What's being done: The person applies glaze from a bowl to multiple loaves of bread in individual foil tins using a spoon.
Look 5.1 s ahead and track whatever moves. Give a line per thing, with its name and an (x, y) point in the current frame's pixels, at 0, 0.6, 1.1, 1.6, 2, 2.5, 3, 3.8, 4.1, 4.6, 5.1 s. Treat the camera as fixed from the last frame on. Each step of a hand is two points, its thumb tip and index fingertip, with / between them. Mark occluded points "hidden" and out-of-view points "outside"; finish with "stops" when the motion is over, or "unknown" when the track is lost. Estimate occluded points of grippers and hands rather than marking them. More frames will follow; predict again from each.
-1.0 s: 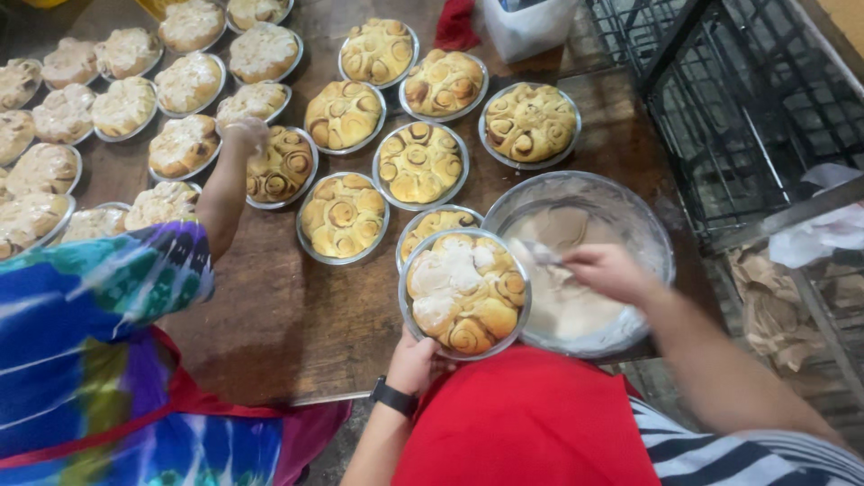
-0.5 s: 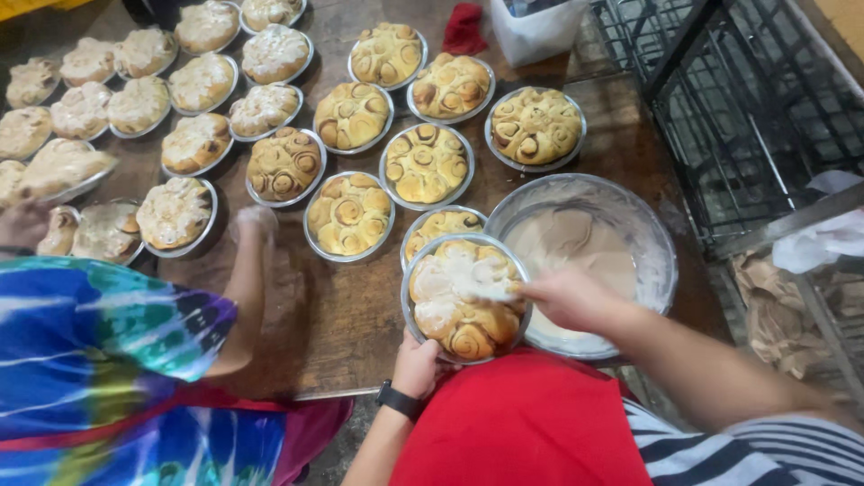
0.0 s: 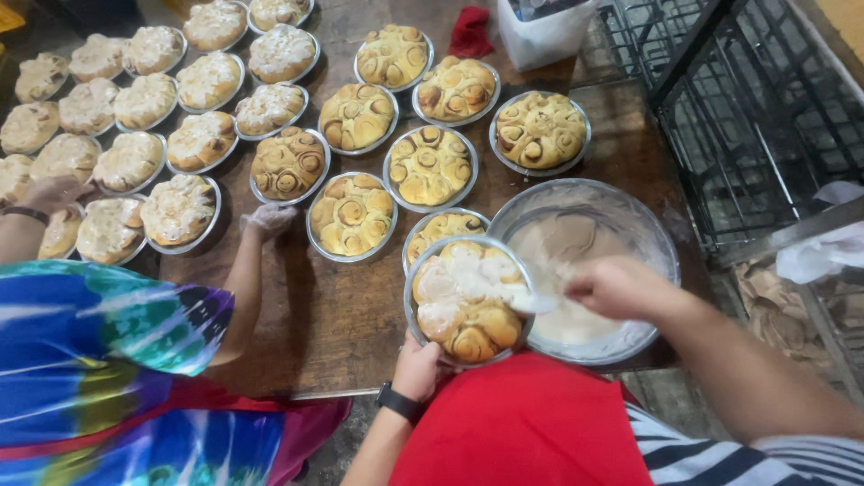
metal spoon: (543, 302) (503, 298) (512, 316) (556, 263) (515, 242) (518, 283) (512, 286) (551, 236) (531, 308) (516, 295) (502, 281)
foil tin of glazed swirl bread: (468, 301) (470, 295) (466, 292) (455, 267) (457, 268) (454, 268) (460, 270) (466, 284) (472, 289) (462, 288) (451, 265)
left hand: (442, 343)/(435, 314) (442, 341)/(436, 311) (439, 340)/(429, 310) (452, 323)/(451, 299) (452, 325)/(452, 304) (448, 323)/(446, 296) (447, 324)/(440, 296) (444, 333)/(436, 301) (424, 317)/(441, 304) (429, 329)/(427, 303) (446, 321)/(448, 301)
right hand: (569, 298)/(562, 295) (539, 299)/(527, 297) (556, 302)/(540, 299) (579, 279)/(573, 276) (543, 272)/(527, 261) (555, 296)/(543, 292) (541, 280)/(541, 281) (573, 245)/(573, 244) (557, 310)/(552, 304) (640, 263)/(637, 255) (544, 289)/(523, 279)

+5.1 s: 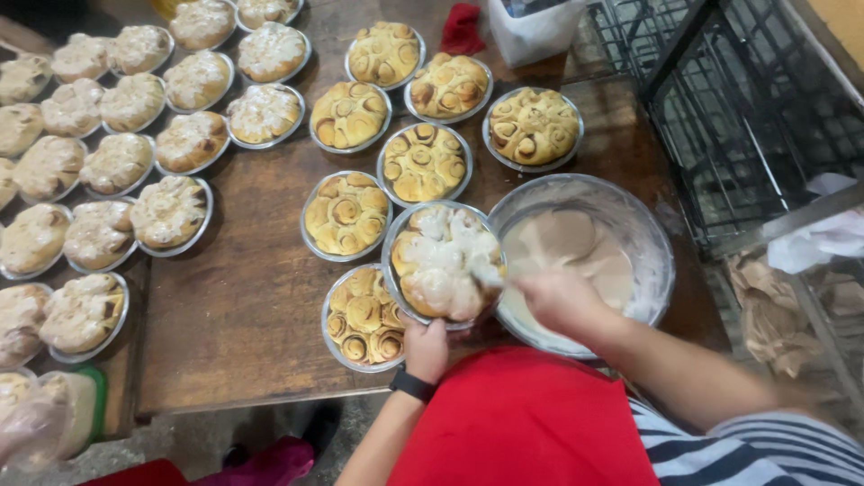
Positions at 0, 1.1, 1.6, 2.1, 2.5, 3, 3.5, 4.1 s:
metal spoon: (495, 279) (573, 282) (519, 280) (511, 259) (487, 253) (486, 228) (555, 256) (583, 275)
foil tin of glazed swirl bread: (444, 265) (434, 255) (431, 255) (429, 260) (428, 260) (422, 266) (251, 308) (181, 320)
left hand: (440, 321)/(442, 300) (438, 305)/(436, 287) (436, 303)/(429, 284) (434, 304)/(432, 285) (431, 311)/(433, 293) (424, 315)/(420, 293) (275, 333)/(272, 320) (354, 345)/(360, 351)
right hand: (536, 287)/(516, 277) (600, 287)/(591, 282) (541, 286)/(529, 282) (539, 263)/(534, 257) (520, 253)/(512, 249) (512, 239)/(506, 233) (570, 274)/(568, 270) (604, 293)/(602, 281)

